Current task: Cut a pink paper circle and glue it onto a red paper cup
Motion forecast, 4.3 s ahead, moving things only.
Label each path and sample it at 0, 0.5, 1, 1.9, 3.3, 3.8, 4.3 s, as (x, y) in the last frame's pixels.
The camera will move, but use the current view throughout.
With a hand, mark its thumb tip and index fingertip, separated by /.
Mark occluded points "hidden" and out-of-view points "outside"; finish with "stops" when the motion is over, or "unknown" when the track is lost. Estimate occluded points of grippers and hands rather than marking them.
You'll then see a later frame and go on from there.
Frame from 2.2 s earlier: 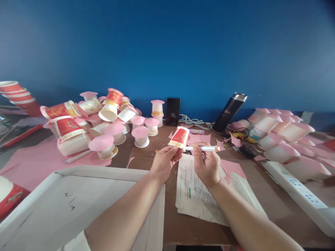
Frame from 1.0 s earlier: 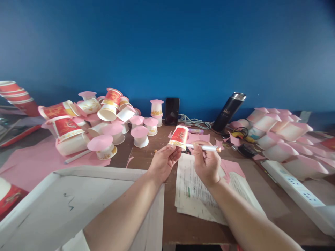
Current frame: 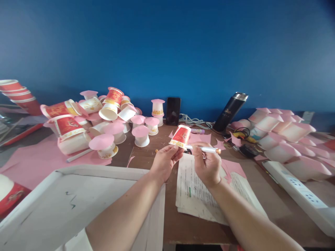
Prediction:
red paper cup: (181, 137) (182, 138) (183, 139) (185, 140) (192, 138) (190, 137) (192, 141)
left hand: (179, 146)/(180, 146) (183, 147)/(183, 149) (184, 149)/(185, 152) (183, 152)/(185, 158) (193, 155)/(196, 153) (180, 145)/(181, 146) (188, 150)/(192, 151)
right hand: (195, 147)/(191, 146) (193, 148)/(189, 146) (193, 147)/(189, 147) (193, 149)/(188, 147) (202, 136)/(193, 134) (205, 136)/(197, 132) (200, 137)/(197, 133)

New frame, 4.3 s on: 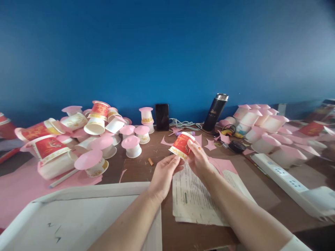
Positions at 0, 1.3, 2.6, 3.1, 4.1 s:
red paper cup: (182, 146) (173, 150) (173, 146) (163, 141) (152, 144)
white marker pen: hidden (187, 144) (192, 142) (187, 148) (197, 152)
left hand: (179, 156)/(182, 156) (172, 153)/(171, 150) (164, 148)/(165, 148) (159, 147)/(158, 144) (155, 157)/(150, 148)
right hand: (188, 141)/(186, 137) (183, 147)/(183, 136) (185, 146)/(190, 136) (181, 151)/(182, 141) (192, 156)/(191, 147)

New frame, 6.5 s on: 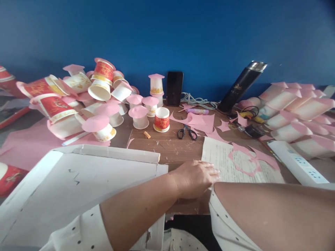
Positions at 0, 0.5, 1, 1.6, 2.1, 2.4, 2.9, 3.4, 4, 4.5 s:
white marker pen: hidden (211, 108) (201, 124) (195, 132) (219, 121) (235, 116) (235, 116) (205, 130) (203, 128) (202, 130)
black scissors: (187, 130) (187, 130) (187, 130) (185, 128) (202, 121) (212, 120) (227, 117) stops
left hand: (211, 183)/(220, 180) (215, 189)/(217, 183) unknown

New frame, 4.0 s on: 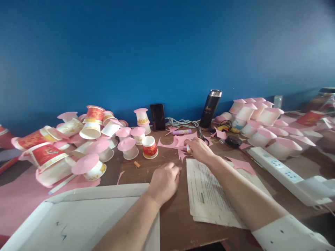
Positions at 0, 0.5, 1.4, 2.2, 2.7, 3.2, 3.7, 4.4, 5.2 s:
white marker pen: (188, 148) (187, 150) (199, 137) (188, 151) (182, 167) (183, 164) (190, 163) (188, 165) (183, 155)
pink paper sheet with curved cutouts: (182, 142) (181, 143) (183, 130) (178, 174) (177, 179) (176, 179) (177, 176) stops
left hand: (179, 171)/(182, 171) (180, 171)/(183, 171) (183, 153)/(182, 146) (165, 177)/(166, 181) (172, 185)/(166, 175) (164, 175)/(168, 177) (158, 173)/(167, 167) (163, 168)/(169, 159) (167, 173)/(164, 171)
right hand: (189, 149)/(185, 146) (191, 150)/(185, 148) (194, 139)/(191, 135) (184, 155)/(181, 153) (178, 170)/(175, 168) (178, 171)/(178, 168) (190, 164)/(187, 170) (186, 165)/(183, 172) (183, 156)/(176, 155)

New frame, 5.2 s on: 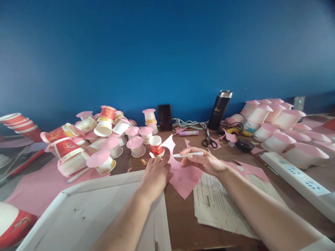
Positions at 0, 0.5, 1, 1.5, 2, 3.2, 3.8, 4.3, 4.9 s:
red paper cup: (156, 146) (156, 146) (156, 145) (145, 133) (157, 146) (169, 160) (168, 157) (152, 147) (169, 155)
white marker pen: (189, 155) (186, 162) (187, 163) (186, 162) (188, 161) hidden (202, 155) (196, 150) (201, 141)
pink paper sheet with curved cutouts: (183, 176) (181, 177) (184, 180) (182, 177) (184, 173) hidden (178, 168) stops
left hand: (172, 172)/(169, 170) (156, 156)/(154, 160) (160, 148)/(151, 135) (150, 138)/(138, 118) (156, 148)/(148, 135) (172, 159)/(165, 146) (171, 157)/(161, 145) (157, 147)/(145, 139) (172, 160)/(162, 142)
right hand: (189, 156)/(182, 155) (182, 169)/(176, 161) (183, 171)/(176, 162) (184, 171)/(177, 164) (182, 165)/(179, 161) unknown

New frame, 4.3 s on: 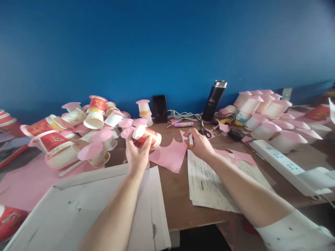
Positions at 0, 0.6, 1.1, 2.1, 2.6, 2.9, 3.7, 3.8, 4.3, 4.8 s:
red paper cup: (147, 137) (165, 146) (165, 149) stops
white marker pen: (191, 140) (196, 131) (194, 134) (193, 135) (188, 143) (180, 158) (178, 161) (180, 160) (187, 151) (187, 142)
left hand: (152, 137)/(140, 130) (167, 150)/(157, 133) (168, 154)/(161, 136) (169, 155)/(159, 134) (167, 150)/(170, 146) stops
right hand: (187, 142)/(187, 137) (190, 132)/(191, 127) (189, 135)/(189, 130) (189, 136)/(188, 131) (180, 149)/(178, 151) (175, 163)/(169, 161) (175, 165)/(170, 164) (176, 163)/(171, 163) (181, 154)/(178, 154) (179, 147)/(179, 147)

